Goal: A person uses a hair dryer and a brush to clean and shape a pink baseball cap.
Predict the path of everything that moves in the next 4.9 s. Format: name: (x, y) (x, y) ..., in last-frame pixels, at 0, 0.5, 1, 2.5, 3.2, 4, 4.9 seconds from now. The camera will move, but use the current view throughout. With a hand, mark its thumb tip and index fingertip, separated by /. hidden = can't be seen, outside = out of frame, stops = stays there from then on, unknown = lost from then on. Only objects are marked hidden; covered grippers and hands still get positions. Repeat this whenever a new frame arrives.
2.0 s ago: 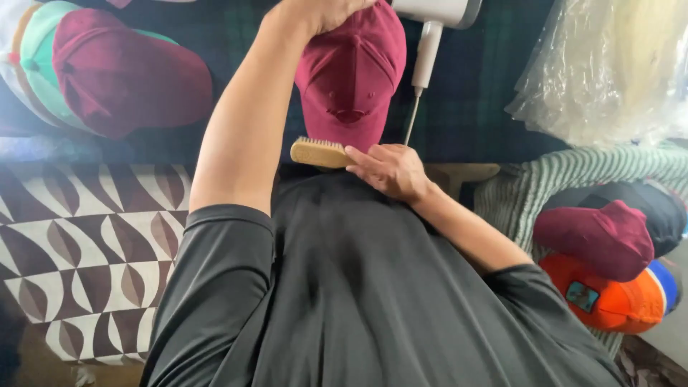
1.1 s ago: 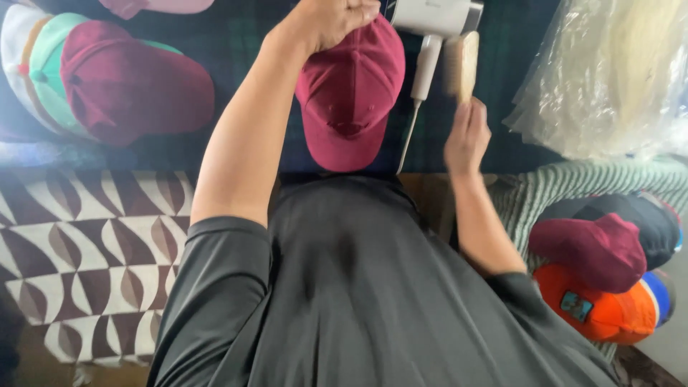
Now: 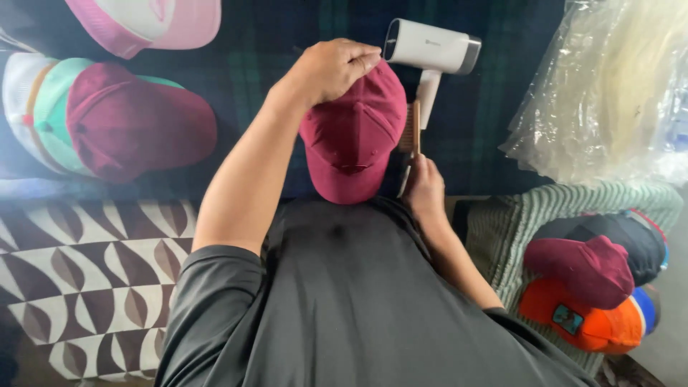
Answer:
wooden brush: (413, 131) (414, 105) (309, 80) (300, 98) (279, 130) (268, 103) (343, 207)
dark pink baseball cap: (351, 127) (355, 125) (357, 128) (336, 126) (339, 132) (345, 131) (345, 133)
left hand: (374, 63)/(377, 57) (311, 103)/(308, 75) (330, 123)/(313, 97) (279, 127)/(271, 98) (282, 158)/(273, 138) (273, 126)/(266, 107) (296, 195)/(295, 178)
right hand: (417, 169)/(412, 160) (433, 121)/(426, 140) (365, 156)/(371, 134) (351, 121)/(358, 87) (355, 125)/(365, 89) (352, 141)/(374, 110) (362, 226)/(363, 209)

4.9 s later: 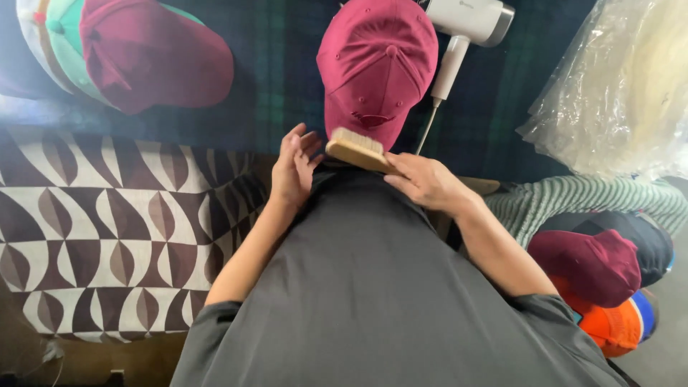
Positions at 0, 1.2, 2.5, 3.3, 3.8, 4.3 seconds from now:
wooden brush: (362, 153) (377, 139) (389, 147) (386, 158) (395, 128) (398, 77)
dark pink baseball cap: (375, 71) (378, 75) (374, 79) (376, 77) (373, 76) (394, 65)
left hand: (312, 141)/(312, 126) (328, 125)/(334, 128) (323, 124)/(329, 128) (324, 128)/(331, 130) (322, 125)/(327, 128) (357, 19)/outside
right hand: (380, 174)/(383, 158) (388, 172)/(390, 157) (412, 159)/(420, 148) (409, 163)/(420, 155) (414, 140)/(426, 134) (422, 107)/(432, 106)

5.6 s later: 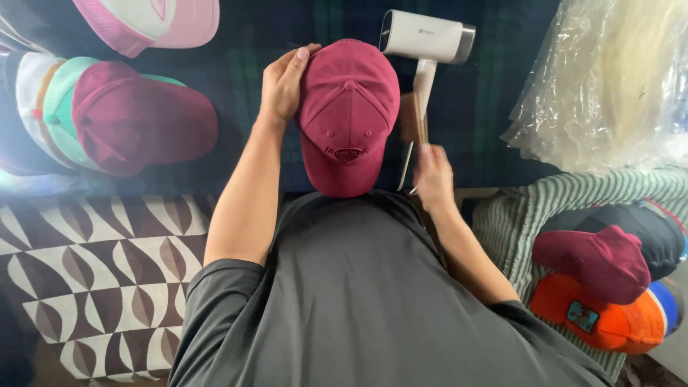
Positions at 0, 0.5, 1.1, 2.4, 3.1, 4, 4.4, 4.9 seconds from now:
wooden brush: (416, 120) (404, 84) (411, 98) (338, 86) (336, 11) (287, 103) (279, 123) (331, 98)
dark pink baseball cap: (347, 114) (345, 115) (342, 111) (345, 118) (339, 118) (335, 118) (332, 121) (338, 118)
left hand: (306, 54)/(320, 50) (320, 130)/(289, 87) (320, 157)/(299, 132) (350, 130)/(348, 112) (321, 29)/(309, 12) (281, 130)/(268, 106) (280, 141)/(270, 125) (308, 121)/(287, 93)
right hand: (425, 144)/(419, 158) (419, 99)/(412, 112) (422, 128)/(413, 133) (360, 152)/(366, 123) (345, 120)/(349, 116) (339, 118)/(343, 85) (341, 116)/(344, 83) (339, 124)/(352, 100)

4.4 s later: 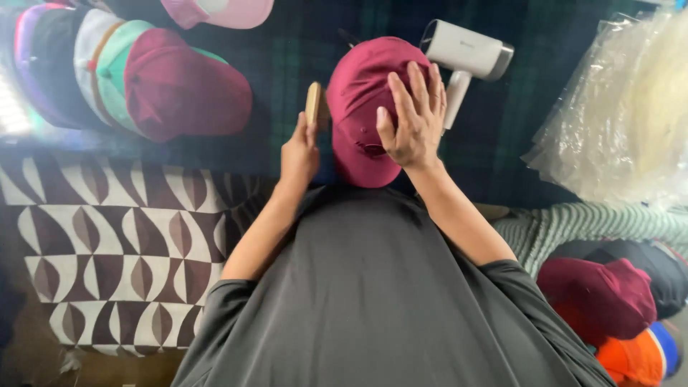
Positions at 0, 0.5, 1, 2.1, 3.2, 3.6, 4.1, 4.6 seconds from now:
wooden brush: (315, 110) (375, 89) (323, 92) (404, 70) (458, 116) (420, 143) (460, 163) (499, 150)
left hand: (314, 127)/(306, 112) (349, 108)/(335, 77) (318, 113)/(309, 89) (378, 124)/(372, 113) (340, 139)/(323, 110) (330, 141)/(332, 138) stops
right hand: (382, 107)/(391, 75) (378, 116)/(394, 93) (379, 116)/(394, 93) (425, 121)/(429, 97) (455, 146)/(457, 139) (418, 180)/(423, 176) (451, 191)/(454, 183) (490, 174)/(502, 170)

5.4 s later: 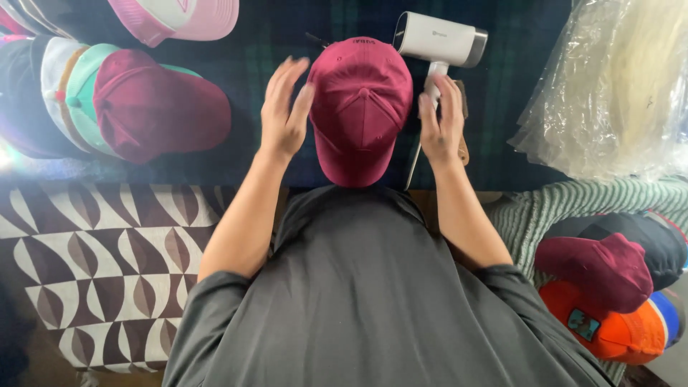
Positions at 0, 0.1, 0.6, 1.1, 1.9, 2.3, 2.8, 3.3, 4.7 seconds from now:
white hair dryer: (440, 47) (440, 47) (440, 47) (440, 47) (440, 47) (440, 47) (440, 33) (453, 60) (395, 22)
dark pink baseball cap: (359, 109) (359, 109) (361, 112) (359, 110) (361, 108) (368, 133) (363, 138) (363, 138) (355, 122)
left hand: (305, 86)/(301, 66) (321, 63)/(324, 40) (321, 70)/(328, 51) (319, 109)/(310, 70) (353, 161)/(318, 70) (360, 168)/(316, 84) (347, 151)/(300, 115) (427, 169)/(410, 116) (360, 70)/(344, 21)
right hand: (430, 96)/(440, 77) (413, 76)/(416, 50) (406, 64)/(384, 52) (409, 94)/(405, 61) (372, 157)/(404, 60) (413, 120)/(425, 73) (417, 84)/(438, 69) (409, 138)/(458, 112) (342, 97)/(424, 47)

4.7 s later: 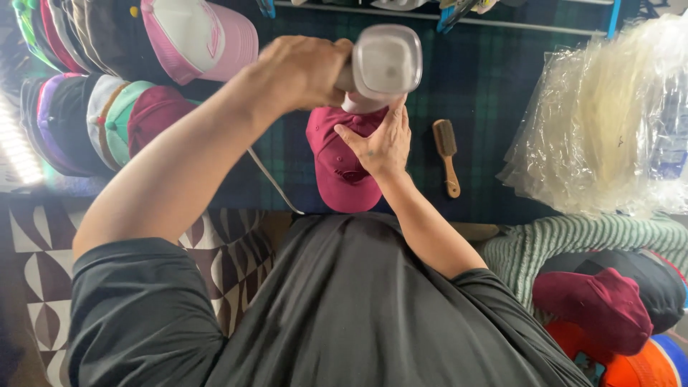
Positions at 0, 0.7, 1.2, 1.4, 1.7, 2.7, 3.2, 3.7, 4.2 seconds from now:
white hair dryer: (378, 67) (389, 72) (390, 78) (385, 68) (343, 77) (290, 65) (289, 62) (390, 64) (404, 54)
dark pink baseball cap: (347, 148) (350, 142) (350, 146) (350, 146) (350, 144) (348, 138) (347, 136) (350, 142) (348, 135)
left hand: (348, 103)/(337, 65) (352, 79)/(347, 65) (345, 83)/(345, 66) (347, 81)/(341, 67) (315, 95)/(300, 78) (274, 85)/(269, 82) (270, 96)/(266, 88) (347, 77)/(345, 60) (365, 62)/(365, 47)
right hand: (336, 127)/(406, 88) (337, 128)/(400, 97) (337, 127)/(403, 97) (339, 128)/(407, 98) (338, 129)/(415, 93) (342, 131)/(400, 91) (341, 132)/(401, 93) (341, 132)/(412, 96) (352, 131)/(421, 102)

